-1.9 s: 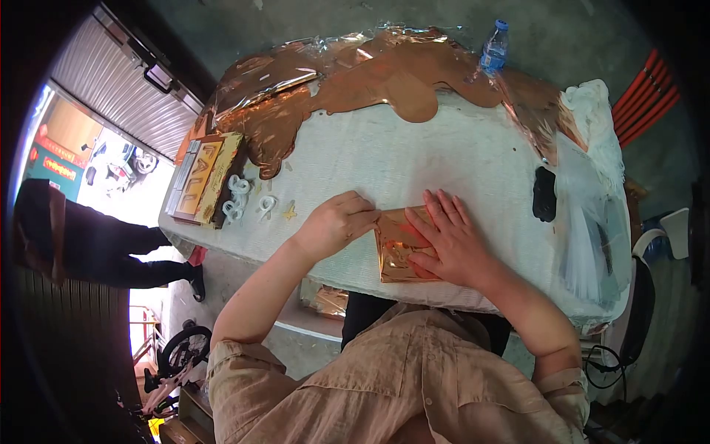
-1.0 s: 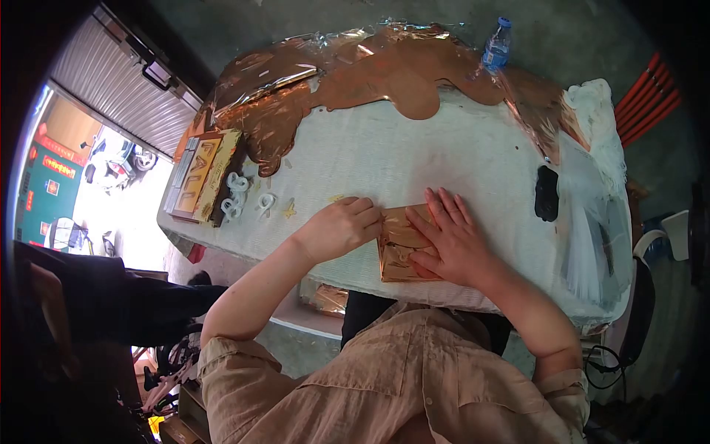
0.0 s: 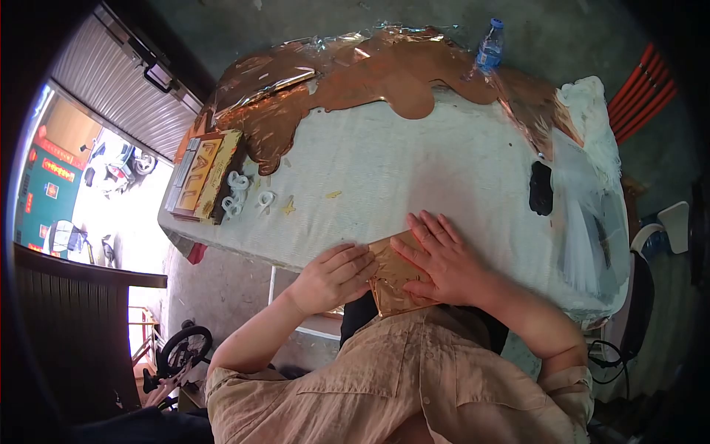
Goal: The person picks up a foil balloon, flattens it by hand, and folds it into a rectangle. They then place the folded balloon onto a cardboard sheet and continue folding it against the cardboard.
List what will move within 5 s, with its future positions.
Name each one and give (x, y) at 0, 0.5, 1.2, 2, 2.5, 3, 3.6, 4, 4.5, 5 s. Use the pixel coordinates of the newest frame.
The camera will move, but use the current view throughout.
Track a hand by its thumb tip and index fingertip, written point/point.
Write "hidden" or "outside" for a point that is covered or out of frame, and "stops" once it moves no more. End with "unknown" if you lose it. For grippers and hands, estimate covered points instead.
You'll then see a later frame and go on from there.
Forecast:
folded copper foil balloon: (399, 275) (418, 270) (416, 180) (438, 179) (438, 181) (439, 179) (473, 155) (466, 160) (470, 159) (460, 165)
brown cardboard sheet: hidden hidden hidden hidden hidden (194, 176) (393, 233) (394, 233) (394, 233) (400, 236)
small white ribbon coil: (266, 199) (266, 199) (266, 199) (266, 199) (266, 199) (266, 199) (266, 199) (275, 194) (290, 187) (397, 217)
left hand: (365, 287)/(376, 264) (362, 279)/(377, 263) (395, 206)/(399, 214) (273, 187)/(270, 176) (222, 172)/(219, 175) (183, 153)/(181, 154) (344, 213)/(331, 212) (267, 195)/(263, 190) (312, 187)/(309, 187) (356, 245)/(352, 226)
right hand: (406, 285)/(395, 237) (435, 247)/(424, 203) (456, 198)/(443, 194) (457, 198)/(455, 189) (459, 201)/(458, 194) (461, 199)/(459, 193) (499, 182)/(495, 177) (489, 188)/(487, 184) (493, 185)/(490, 180) (488, 187)/(486, 184)

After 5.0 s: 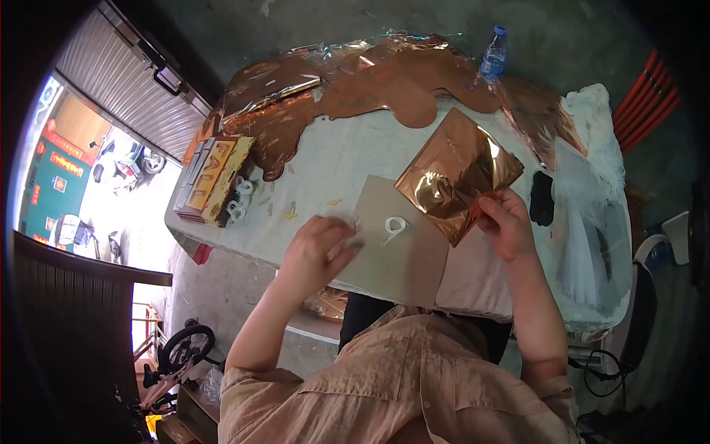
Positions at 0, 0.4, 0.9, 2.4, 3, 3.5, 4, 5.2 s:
folded copper foil balloon: (458, 175) (412, 229) (430, 237) (426, 235) (425, 236) (427, 240) stops
brown cardboard sheet: (397, 244) (419, 243) stops
left hand: (353, 252)/(351, 233) (370, 278)/(363, 262) (408, 267)/(418, 239) (429, 292)/(436, 274) (433, 294)/(443, 286) (421, 303)/(441, 290) (398, 272)/(404, 221) (447, 206)/(452, 198)
right hand: (485, 197)/(484, 195) (440, 231)/(441, 229) (453, 242)/(453, 229) (441, 258)/(448, 211) (440, 260)/(446, 213) (441, 274)/(447, 211) (441, 291)/(447, 211) (422, 281)/(436, 227)

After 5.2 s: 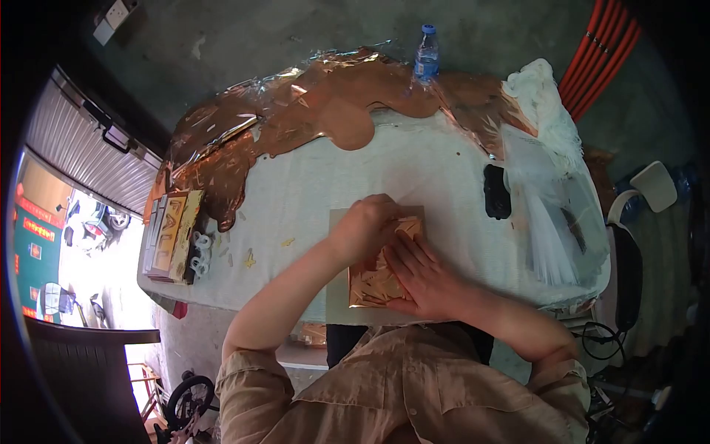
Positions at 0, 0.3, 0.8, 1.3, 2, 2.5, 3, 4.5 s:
left hand: (397, 225)/(401, 215) (404, 219)/(408, 214) (407, 225)/(405, 219) (411, 227)/(401, 221) (405, 227)/(402, 219) (398, 226)/(401, 212) (400, 227)/(403, 219) (408, 224)/(408, 218)

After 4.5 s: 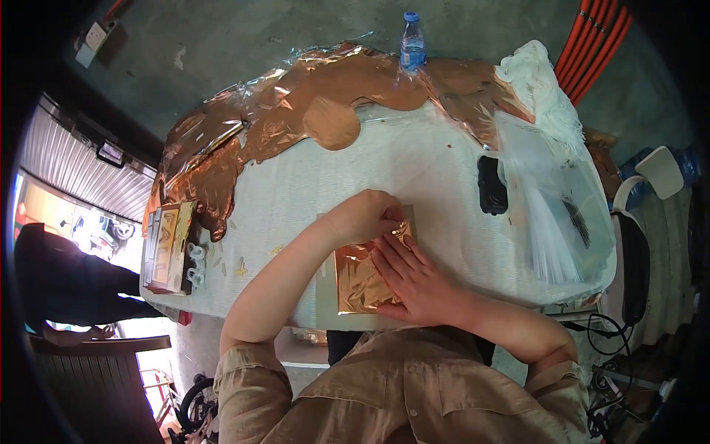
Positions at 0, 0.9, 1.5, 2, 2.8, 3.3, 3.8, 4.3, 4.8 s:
left hand: (396, 225)/(396, 218) (375, 225)/(378, 217) (375, 231)/(376, 223) (380, 232)/(380, 227) (385, 222)/(384, 222) (389, 226)/(390, 224) (386, 227)/(396, 220) (389, 226)/(399, 214) (396, 227)/(400, 219)

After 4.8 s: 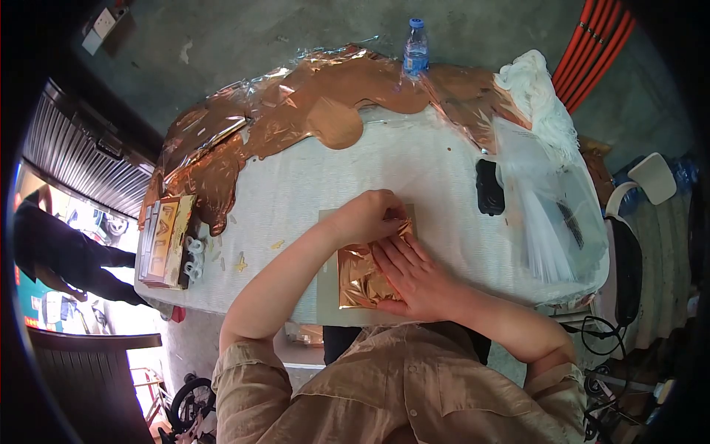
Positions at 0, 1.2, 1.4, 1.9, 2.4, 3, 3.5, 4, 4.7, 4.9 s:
folded copper foil balloon: (373, 264) (373, 265) (374, 265) (374, 264) (374, 263) (375, 262) (372, 264) (371, 254) (382, 251) (393, 251)
left hand: (397, 224)/(401, 217) (397, 221)/(401, 218) (396, 221)/(400, 217) (396, 219)/(399, 214) (387, 212)/(391, 202) (370, 306)/(365, 239) (337, 263)/(335, 231) (344, 221)/(340, 216) (411, 322)/(413, 308) (404, 316)/(400, 303)

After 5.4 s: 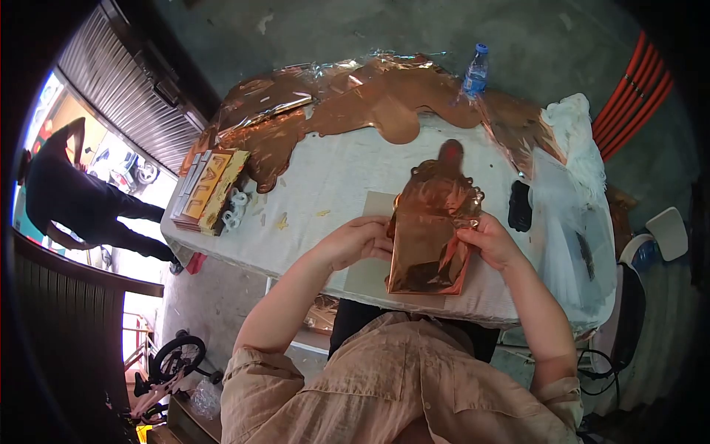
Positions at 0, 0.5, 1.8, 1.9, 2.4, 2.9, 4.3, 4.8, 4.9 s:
folded copper foil balloon: (433, 230) (422, 229) (465, 196) (475, 195) (433, 231) stops
brown cardboard sheet: (386, 251) (386, 251) (405, 250) (395, 245) (328, 211) stops
left hand: (385, 226)/(399, 223) (381, 210)/(391, 205) (395, 267)/(399, 238) (384, 261)/(385, 234) (355, 238)/(359, 225) (385, 248)/(391, 230) (410, 245)/(409, 202) stops
right hand: (459, 232)/(450, 220) (446, 228)/(438, 207) (491, 197)/(487, 189) (502, 198)/(498, 187) (459, 230)/(451, 198) (461, 239)/(473, 195) (481, 248)/(481, 227) (474, 257)/(472, 235) (474, 255)/(472, 234)

